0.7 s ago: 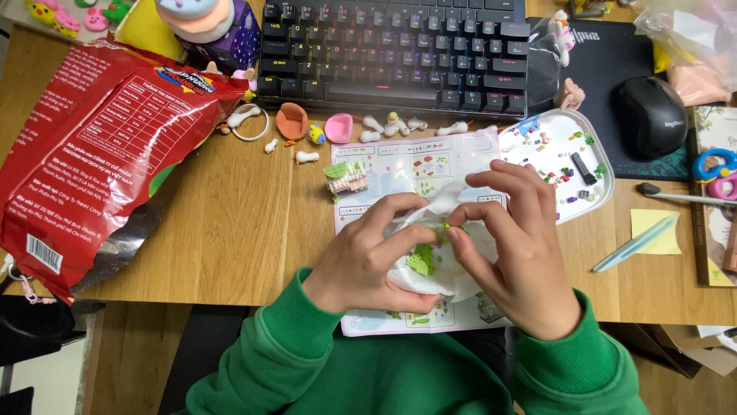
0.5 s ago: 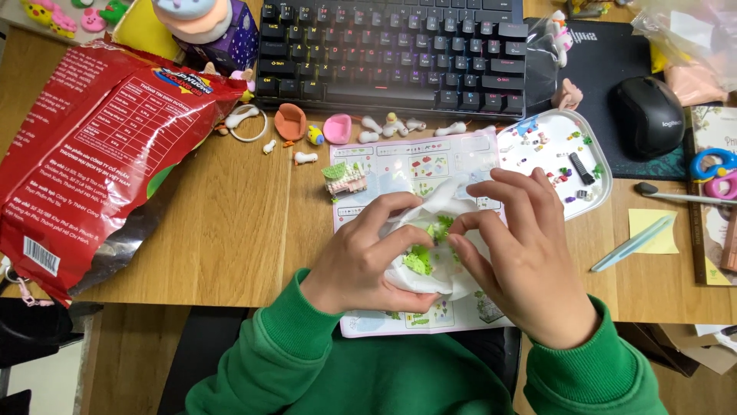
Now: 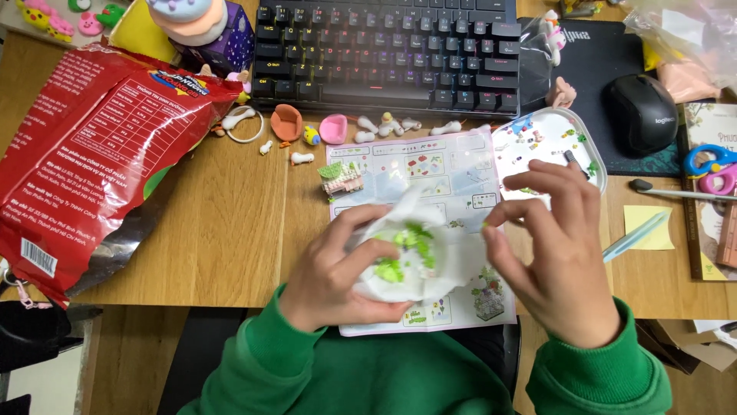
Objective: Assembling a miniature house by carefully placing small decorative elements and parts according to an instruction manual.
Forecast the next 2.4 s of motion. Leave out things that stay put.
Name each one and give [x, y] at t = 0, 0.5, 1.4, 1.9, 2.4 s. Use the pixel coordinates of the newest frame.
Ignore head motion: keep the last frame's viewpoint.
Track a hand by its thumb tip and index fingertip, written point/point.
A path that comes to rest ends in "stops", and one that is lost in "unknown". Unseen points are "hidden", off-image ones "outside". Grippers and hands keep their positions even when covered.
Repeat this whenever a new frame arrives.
white paper-lined bowl of green pieces: [403, 254] [317, 259] [330, 262] [386, 261] [408, 265]
tiny green building piece: [485, 226] [448, 213] hidden hidden hidden
left hand: [409, 292]/[391, 252] [335, 294]/[301, 262] [355, 306]/[319, 274] [397, 302]/[358, 256] [417, 309]/[382, 256]
right hand: [488, 227]/[498, 223] [452, 215]/[463, 207] [458, 212]/[459, 196] [449, 275]/[439, 265] [445, 296]/[420, 275]

